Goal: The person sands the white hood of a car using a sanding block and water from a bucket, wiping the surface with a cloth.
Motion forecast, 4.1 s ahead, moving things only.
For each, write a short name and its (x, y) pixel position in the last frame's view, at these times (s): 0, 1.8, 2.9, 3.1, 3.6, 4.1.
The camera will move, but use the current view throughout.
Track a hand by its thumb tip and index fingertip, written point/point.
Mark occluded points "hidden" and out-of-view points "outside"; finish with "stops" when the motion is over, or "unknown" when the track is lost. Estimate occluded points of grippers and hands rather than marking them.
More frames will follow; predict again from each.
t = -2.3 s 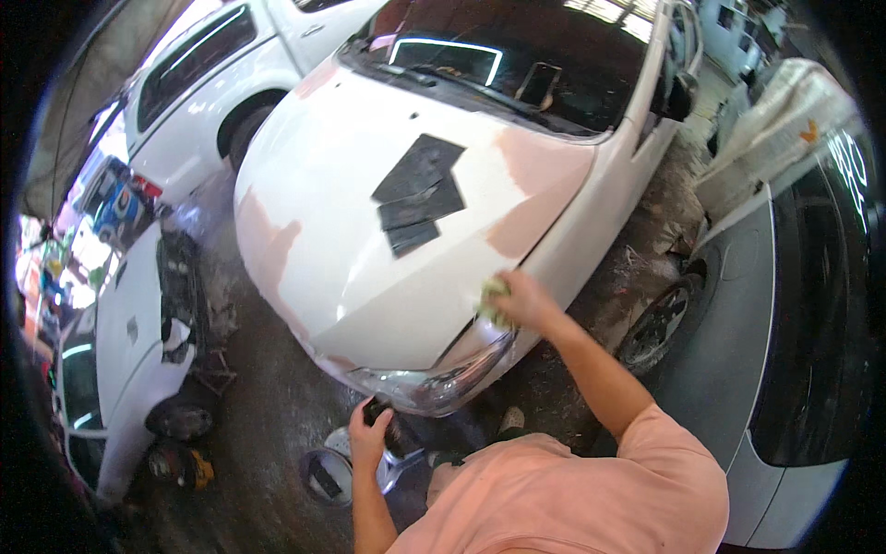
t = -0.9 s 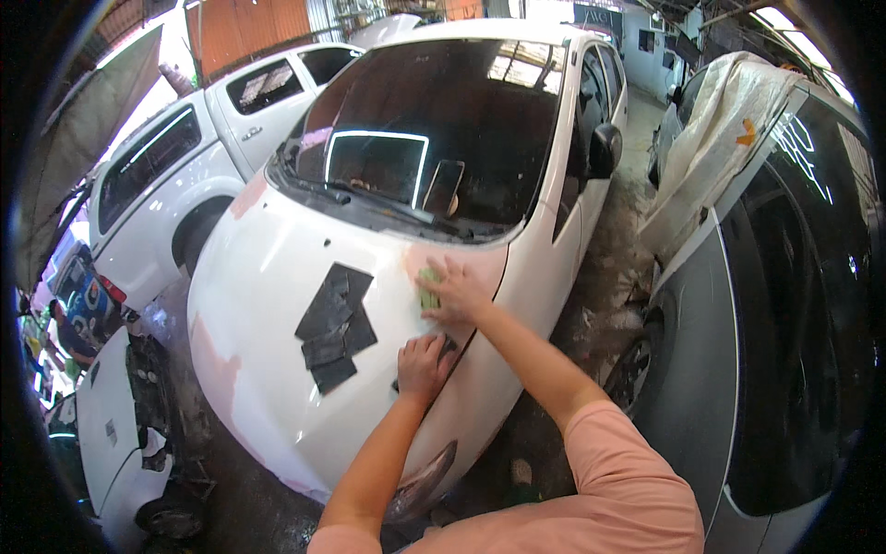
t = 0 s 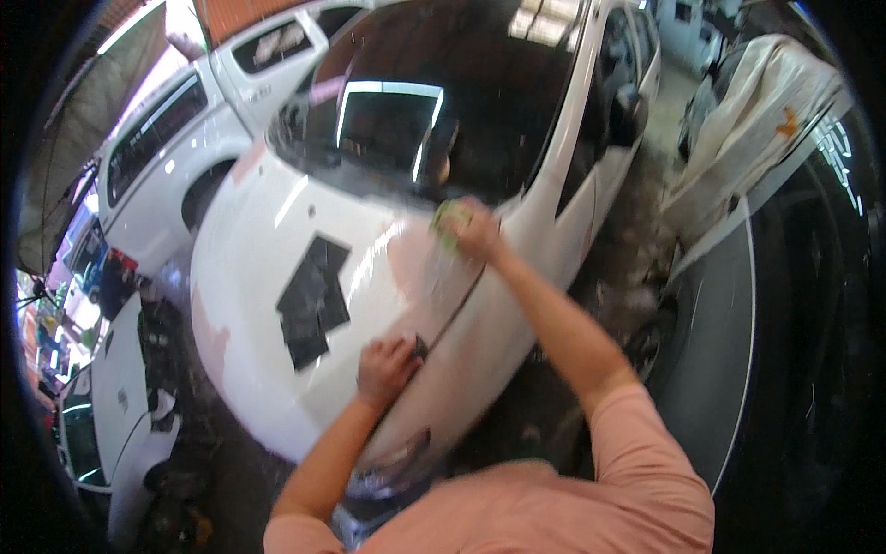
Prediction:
green cloth: (448, 222) (487, 206) stops
sanding block wrapped in black sandpaper: (411, 350) (417, 359) (439, 321) (448, 322) (431, 349) (431, 341)
left hand: (418, 363)/(413, 342) (425, 359)/(424, 335) (441, 335)/(439, 311) (448, 332)/(446, 306) (436, 355)/(434, 330) (437, 347)/(435, 323)
right hand: (439, 221)/(446, 217) (480, 200)/(491, 184) (471, 202)/(482, 188) (476, 200)/(486, 184) stops

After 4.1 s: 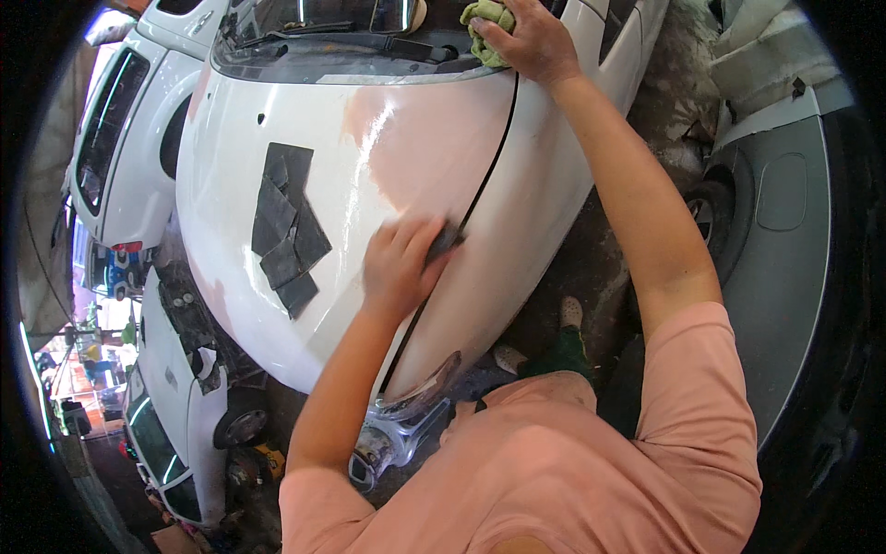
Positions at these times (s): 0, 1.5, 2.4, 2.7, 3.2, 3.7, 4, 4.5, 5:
green cloth: (487, 32) (491, 32) (491, 38) (480, 36) (474, 34) (469, 35) (481, 35) (480, 35) (508, 66)
sanding block wrapped in black sandpaper: (440, 242) (428, 275) (454, 233) (471, 186) (482, 146) (491, 113) (446, 214) (445, 211) (442, 232)
left hand: (450, 248)/(440, 216) (441, 270)/(431, 239) (455, 245)/(447, 213) (473, 213)/(463, 178) (485, 174)/(475, 143) (496, 137)/(482, 108) (460, 213)/(444, 187) (462, 213)/(441, 185) (457, 245)/(432, 213)
right hand: (478, 21)/outside (481, 21)/outside (477, 23)/(491, 0) (468, 25)/outside (469, 25)/outside (462, 27)/outside (478, 25)/outside (474, 30)/(485, 1) (495, 63)/(497, 26)

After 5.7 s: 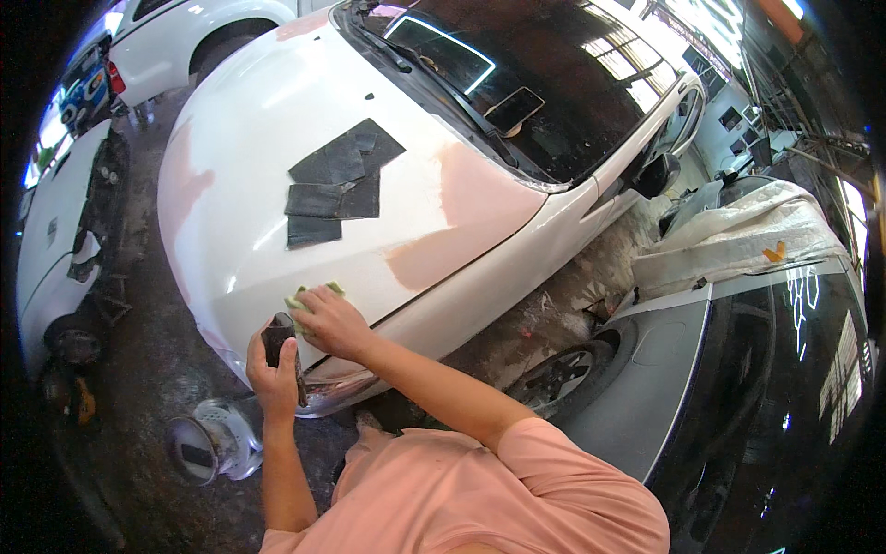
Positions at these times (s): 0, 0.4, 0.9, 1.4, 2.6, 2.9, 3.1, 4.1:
green cloth: (313, 298) (322, 288) (322, 288) (322, 288) (534, 197) (441, 212) (410, 243) (416, 242)
sanding block wrapped in black sandpaper: (281, 349) (293, 332) (456, 289) (513, 203) (468, 206) (457, 207) (502, 193) (512, 189)
left hand: (287, 340)/(273, 323) (296, 324)/(270, 294) (443, 269)/(429, 265) (364, 277)/(329, 235) (540, 179)/(539, 175) (456, 219)/(447, 207) (422, 237)/(413, 220) (420, 239)/(411, 213)
right hand: (307, 333)/(298, 313) (342, 305)/(337, 265) (463, 307)/(459, 273) (512, 215)/(519, 199) (481, 216)/(482, 208) (477, 215)/(473, 202) (498, 208)/(500, 194) (506, 203)/(507, 186)

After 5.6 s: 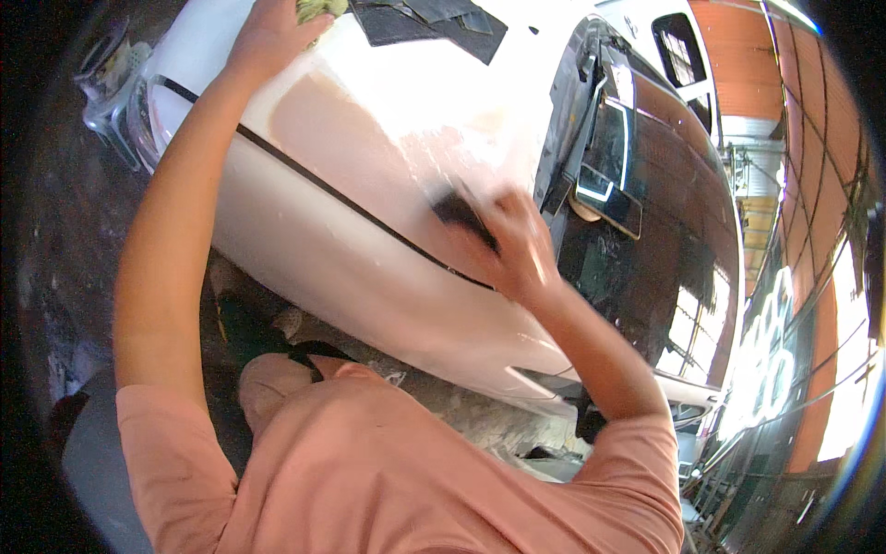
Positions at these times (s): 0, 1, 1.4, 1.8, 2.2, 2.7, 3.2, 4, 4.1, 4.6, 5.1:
green cloth: (320, 10) (329, 13) (322, 15) (320, 13) (327, 3) (325, 19) (307, 29) (543, 193) (494, 113) outside outside
sanding block wrapped in black sandpaper: (462, 216) (495, 261) (484, 253) (455, 219) (346, 114) (358, 116) (325, 119) (356, 185) (341, 153) (329, 126) (345, 153)
left hand: (327, 19)/outside (330, 20)/outside (325, 18)/outside (320, 16)/outside (333, 13)/outside (320, 34)/(327, 6) (302, 47)/(311, 22) (527, 198)/(541, 174) (480, 120)/(492, 91) outside outside
right hand: (456, 233)/(454, 190) (480, 264)/(478, 225) (470, 262)/(464, 225) (454, 238)/(446, 196) (356, 156)/(363, 127) (358, 147)/(355, 115) (314, 141)/(328, 111) (341, 183)/(363, 148) (334, 177)/(353, 136) (328, 157)/(340, 117) (348, 179)/(347, 128)

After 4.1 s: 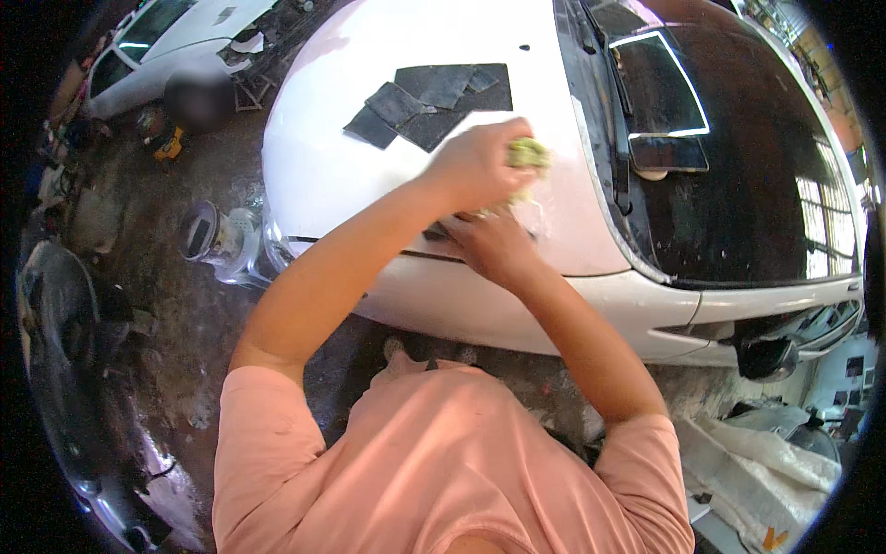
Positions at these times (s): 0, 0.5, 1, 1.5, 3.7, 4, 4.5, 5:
green cloth: (523, 159) (325, 143) (327, 141) (328, 141) (323, 146) (322, 145) (319, 146) (316, 148)
sanding block wrapped in black sandpaper: (450, 233) (431, 221) (452, 233) (485, 250) (519, 265) (439, 243) (433, 242) (461, 240)
left hand: (517, 171)/(512, 144) (338, 141)/(315, 130) (337, 142)/(314, 131) (337, 142)/(312, 132) (333, 144)/(312, 134) (333, 144)/(313, 133) (330, 145)/(309, 135) (325, 148)/(305, 137)
right hand: (454, 250)/(451, 218) (443, 240)/(435, 211) (463, 248)/(443, 218) (488, 259)/(468, 232) (518, 282)/(503, 248) (447, 260)/(428, 228) (455, 260)/(432, 233) (470, 258)/(464, 226)

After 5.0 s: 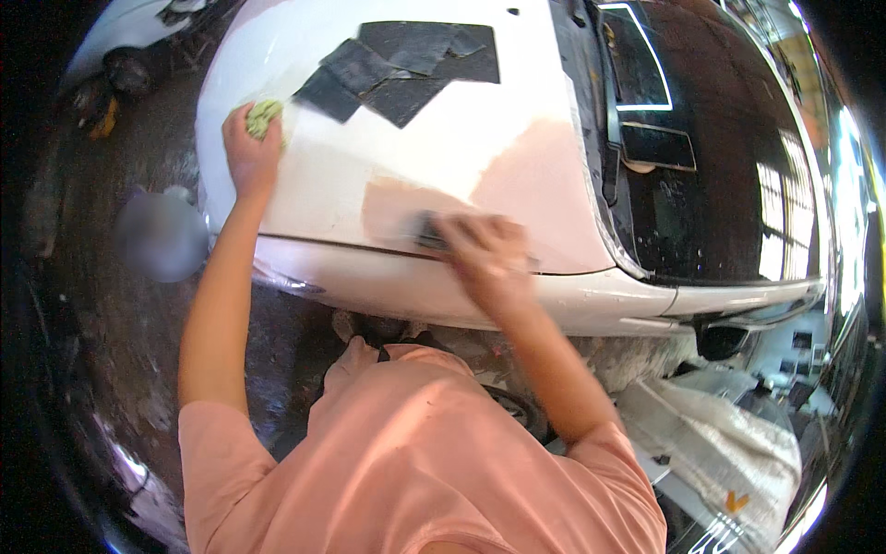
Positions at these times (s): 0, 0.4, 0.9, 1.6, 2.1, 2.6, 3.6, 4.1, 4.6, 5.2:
green cloth: (263, 118) (260, 116) (253, 119) (261, 122) (266, 121) (268, 115) (270, 111) (263, 111) (409, 202) (593, 294)
sanding block wrapped in black sandpaper: (440, 233) (390, 223) (425, 224) (536, 240) (495, 248) (497, 245) (495, 228) (534, 228) (646, 299) (647, 304)
left hand: (274, 117)/(251, 105) (275, 118)/(253, 104) (266, 117)/(244, 103) (270, 123)/(248, 107) (277, 123)/(253, 106) (276, 119)/(252, 102) (277, 119)/(252, 102) (272, 116)/(244, 100) (408, 215)/(414, 185) (578, 310)/(606, 293)
right hand: (450, 252)/(445, 218) (390, 240)/(383, 202) (426, 245)/(429, 206) (521, 256)/(531, 225) (503, 267)/(490, 230) (509, 262)/(489, 230) (504, 241)/(488, 209) (535, 246)/(538, 214) (659, 297)/(658, 274) (661, 304)/(658, 277)

